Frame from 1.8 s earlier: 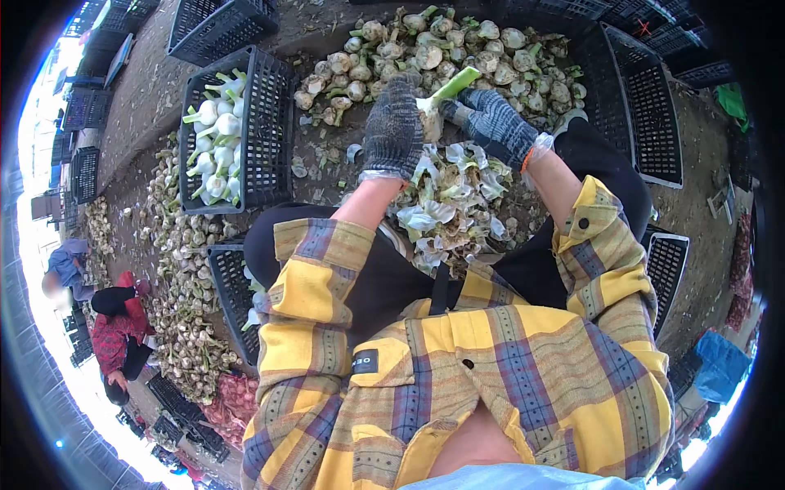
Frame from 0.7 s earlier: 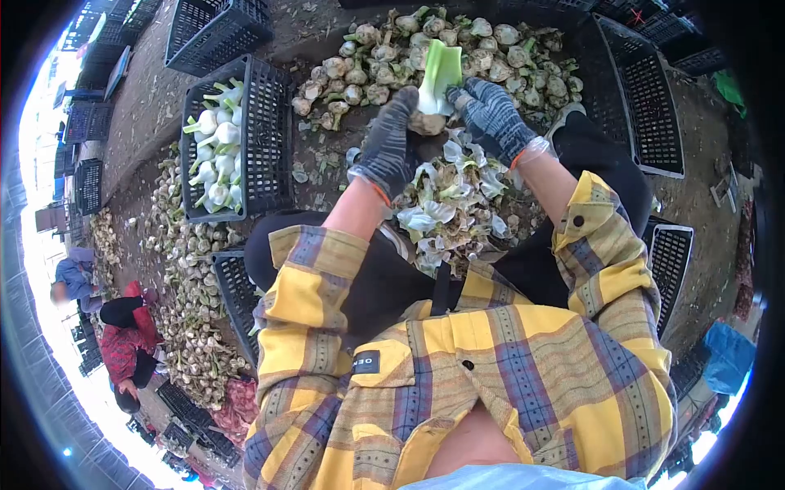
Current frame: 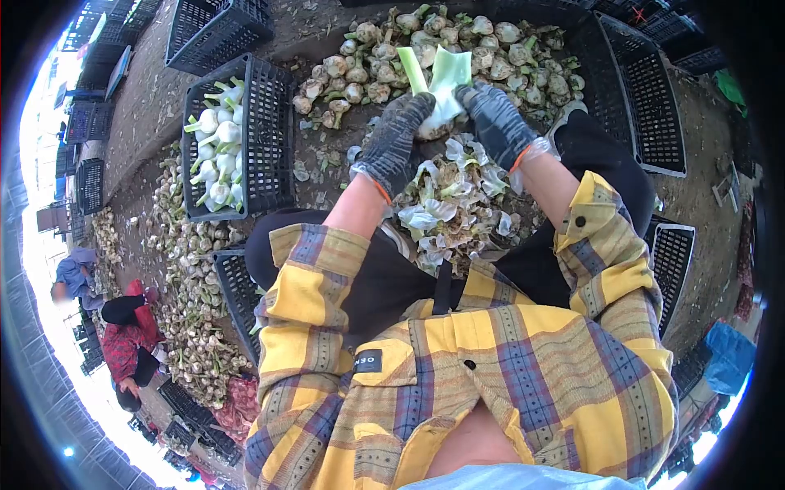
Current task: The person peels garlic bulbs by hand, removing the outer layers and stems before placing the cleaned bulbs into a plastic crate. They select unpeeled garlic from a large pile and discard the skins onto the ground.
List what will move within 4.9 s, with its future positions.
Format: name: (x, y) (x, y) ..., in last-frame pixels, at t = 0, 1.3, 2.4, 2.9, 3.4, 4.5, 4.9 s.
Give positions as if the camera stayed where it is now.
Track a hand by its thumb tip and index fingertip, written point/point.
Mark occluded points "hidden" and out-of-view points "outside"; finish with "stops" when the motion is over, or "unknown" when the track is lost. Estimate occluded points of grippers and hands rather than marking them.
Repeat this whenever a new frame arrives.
garlic bulb with long green stem: (432, 120) (392, 109) (418, 105) (414, 108) (404, 111) (208, 149) (227, 129)
left hand: (424, 98)/(431, 102) (355, 74)/(386, 82) (410, 86)/(400, 95) (393, 79)/(408, 87) (385, 92)/(397, 88) (221, 128)/(220, 131) (328, 111)/(318, 103)
right hand: (461, 101)/(457, 94) (442, 138)/(453, 104) (438, 115)/(448, 108) (446, 92)/(442, 99) (472, 76)/(470, 78) (426, 180)/(424, 165) (428, 159)/(425, 148)

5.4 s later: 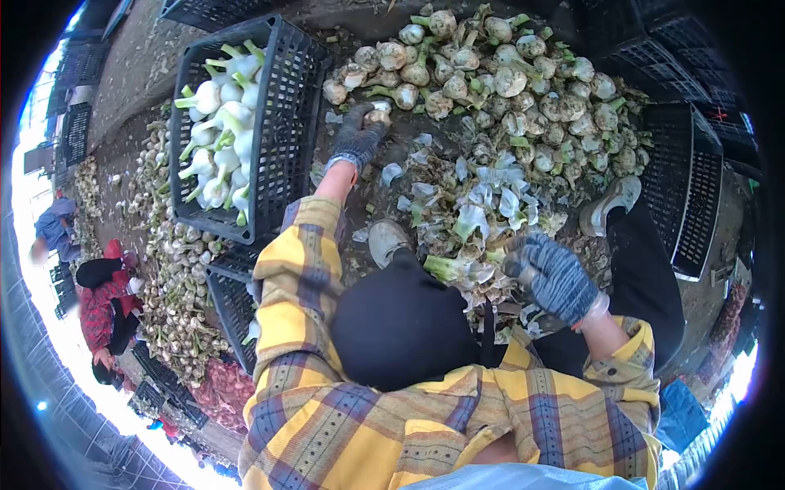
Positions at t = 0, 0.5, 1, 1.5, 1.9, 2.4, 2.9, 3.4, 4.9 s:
small garlic bulb with green stem: (378, 115) (552, 225) (574, 249) (566, 226) (556, 209) (553, 229) (558, 227) (547, 227) (561, 248)
left hand: (382, 123)/(375, 109) (546, 258)/(562, 197) (592, 257)/(577, 200) (578, 229)/(570, 190) (588, 235)/(560, 192) (567, 210)/(564, 208) (572, 217)/(566, 212) (549, 199)/(549, 189) (599, 235)/(582, 199)
right hand: (518, 271)/(512, 253) (591, 220)/(566, 230) (598, 247)/(572, 240) (580, 234)/(568, 225) (586, 216)/(574, 199) (594, 229)/(586, 211) (592, 236)/(580, 220) (596, 242)/(581, 219) (588, 248)/(557, 243)

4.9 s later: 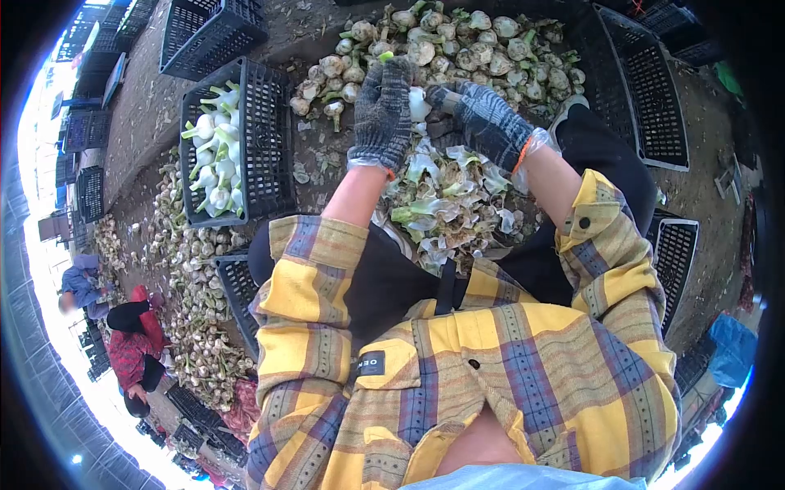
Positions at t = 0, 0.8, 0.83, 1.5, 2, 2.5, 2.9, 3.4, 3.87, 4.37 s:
small garlic bulb with green stem: (415, 104) (411, 100) (411, 101) (406, 103) (415, 105) (404, 104) (408, 116) (275, 120) hidden hidden
left hand: (406, 67)/(408, 65) (387, 62)/(397, 67) (385, 63)/(394, 68) (381, 71)/(394, 72) (406, 75)/(405, 82) (384, 76)/(400, 80) (386, 79)/(397, 89) (276, 101)/(280, 90) (263, 295)/(270, 296) (215, 157)/(209, 151)
right hand: (431, 91)/(421, 109) (443, 100)/(440, 100) (446, 97)/(443, 97) (438, 85)/(429, 97) (430, 96)/(419, 102) (443, 94)/(433, 101) (437, 109)/(428, 102) (432, 153)/(438, 140) (470, 142)/(475, 135) (515, 97)/(523, 76)

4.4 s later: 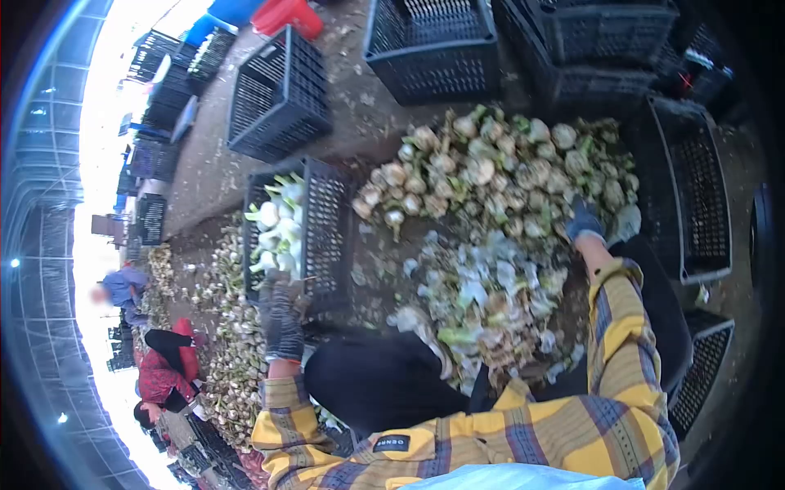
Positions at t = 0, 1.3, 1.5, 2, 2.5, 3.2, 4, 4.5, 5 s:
garlic bulb with thin green stem: hidden (456, 304) (463, 304) (471, 291) (473, 288) (488, 284) (498, 284) (489, 304) (466, 284)
left hand: (277, 286)/(271, 273) (450, 300)/(433, 268) (453, 305)/(441, 277) (441, 274)/(454, 253) (435, 266)/(464, 257) (478, 287)/(481, 277) (493, 298)/(500, 284) (484, 290)/(490, 283) (451, 267)/(470, 264)
right hand: (568, 222)/(578, 197) (467, 318)/(477, 301) (471, 305)/(476, 303) (478, 293)/(482, 294) (486, 294)/(486, 275) (504, 277)/(503, 268) (515, 274)/(506, 263) (518, 284)/(505, 279) (520, 278)/(511, 266)

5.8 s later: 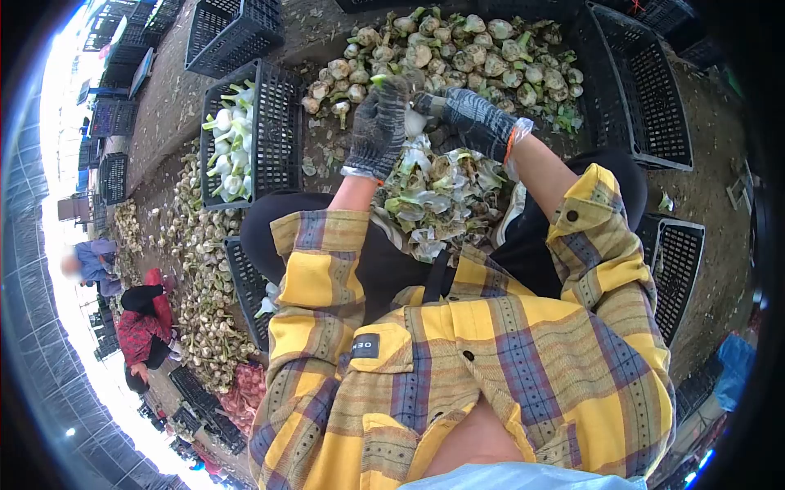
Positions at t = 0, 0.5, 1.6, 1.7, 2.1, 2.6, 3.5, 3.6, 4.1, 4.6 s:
garlic bulb with thin green stem: (411, 120) (412, 115) (388, 111) (383, 111) (385, 118) (212, 259) hidden hidden hidden hidden
large garlic bulb with thick stem: hidden hidden hidden hidden hidden hidden hidden (486, 87) (404, 89) (403, 89)
left hand: (391, 89)/(400, 91) (399, 90)/(398, 90) (365, 90)/(387, 92) (356, 91)/(383, 94) (343, 89)/(368, 92) (190, 246)/(202, 238) (376, 77)/(386, 79) (376, 80)/(386, 82) (371, 67)/(408, 78) (383, 70)/(383, 62)
right hand: (419, 102)/(420, 119) (429, 112)/(429, 110) (457, 80)/(453, 72) (453, 85)/(450, 74) (423, 168)/(419, 160) (432, 166)/(433, 154) (476, 98)/(490, 88) (474, 94)/(486, 84) (429, 57)/(420, 45) (416, 77)/(414, 85)

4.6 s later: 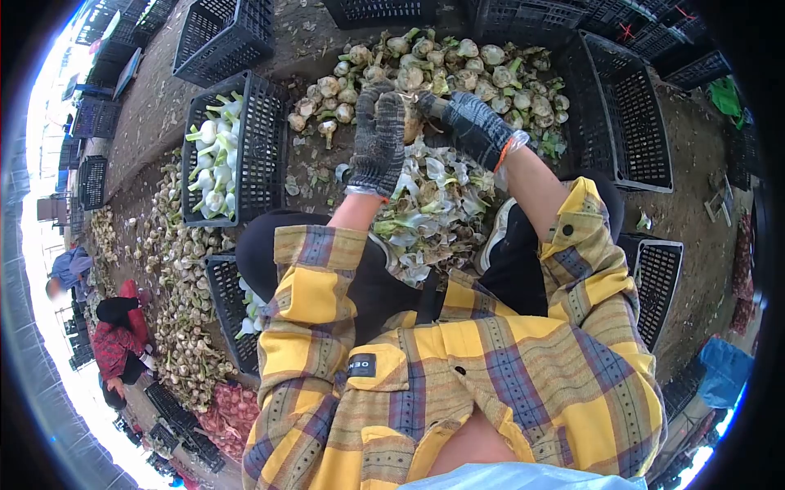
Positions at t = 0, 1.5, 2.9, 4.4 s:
large garlic bulb with thick stem: (408, 119) (402, 123) (417, 124) (381, 123)
left hand: (391, 99)/(389, 89) (369, 96)/(398, 104) (404, 110)/(424, 118) (346, 98)/(371, 100)
right hand: (423, 107)/(418, 114) (418, 115)/(423, 122) (443, 114)/(441, 118) (443, 139)/(449, 105)

